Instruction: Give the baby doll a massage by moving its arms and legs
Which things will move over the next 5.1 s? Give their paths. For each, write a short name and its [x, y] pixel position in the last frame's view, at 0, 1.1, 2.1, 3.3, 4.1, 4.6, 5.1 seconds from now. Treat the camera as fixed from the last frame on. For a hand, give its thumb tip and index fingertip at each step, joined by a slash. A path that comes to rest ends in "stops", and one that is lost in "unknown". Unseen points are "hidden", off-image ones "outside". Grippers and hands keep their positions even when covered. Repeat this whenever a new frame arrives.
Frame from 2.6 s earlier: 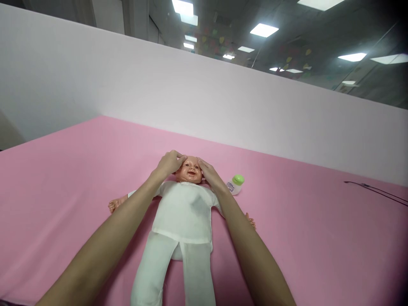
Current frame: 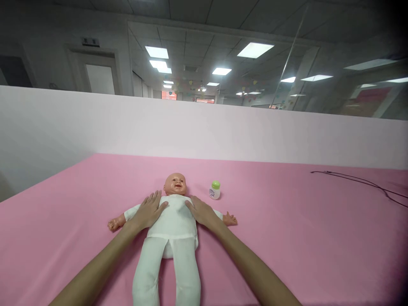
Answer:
right hand: [186, 199]/[188, 200] [206, 199]/[208, 197] [202, 206]/[201, 203] [200, 217]/[191, 207] [202, 218]/[192, 207] [199, 216]/[191, 210] [201, 205]/[200, 209]

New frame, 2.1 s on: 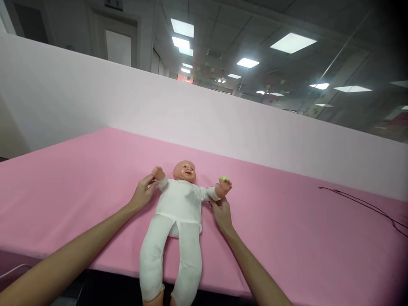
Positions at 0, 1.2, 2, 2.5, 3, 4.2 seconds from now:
left hand: [158, 181]/[162, 179] [161, 189]/[168, 186] [160, 189]/[167, 186] [159, 192]/[168, 190] [154, 178]/[154, 180] [161, 194]/[170, 190]
right hand: [209, 197]/[208, 194] [206, 207]/[198, 196] [207, 208]/[199, 196] [205, 206]/[198, 199] [209, 196]/[206, 200] [204, 209]/[196, 198]

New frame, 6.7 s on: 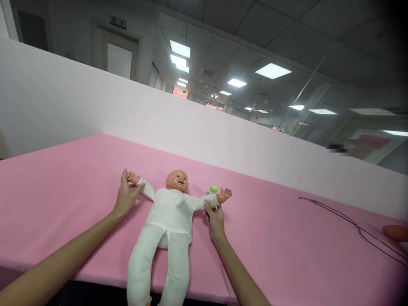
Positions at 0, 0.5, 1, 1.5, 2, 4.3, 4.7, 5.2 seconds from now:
left hand: [143, 183]/[127, 169] [136, 184]/[129, 176] [208, 173]/[210, 183] unknown

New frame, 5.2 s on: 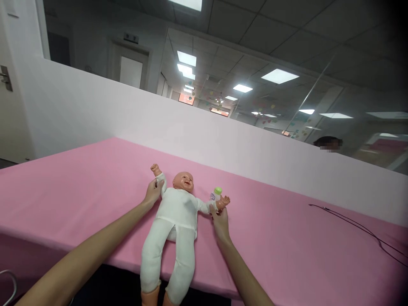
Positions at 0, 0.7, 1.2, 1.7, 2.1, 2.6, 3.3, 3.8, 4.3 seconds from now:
left hand: [165, 180]/[161, 186] [160, 188]/[161, 188] [161, 186]/[161, 187] [161, 186]/[161, 187] [159, 191]/[161, 190] [162, 184]/[161, 187] [164, 183]/[164, 185] [154, 202]/[153, 200] [164, 182]/[161, 189]
right hand: [210, 204]/[214, 200] [198, 198]/[198, 196] [197, 200]/[196, 200] [198, 200]/[197, 197] [197, 203]/[197, 201] [198, 199]/[198, 199] [196, 195]/[197, 206] [195, 211]/[195, 210] [195, 196]/[196, 204]

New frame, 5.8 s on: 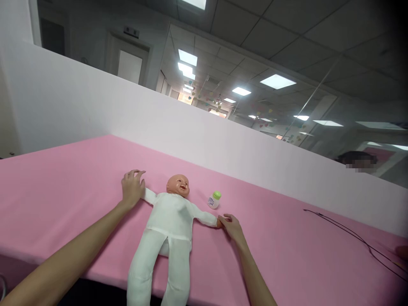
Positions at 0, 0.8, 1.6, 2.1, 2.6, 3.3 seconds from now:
left hand: [144, 179]/[147, 174] [212, 181]/[221, 193] [175, 201]/[200, 201] [171, 206]/[204, 208] [172, 214]/[174, 202] [164, 225]/[163, 207]

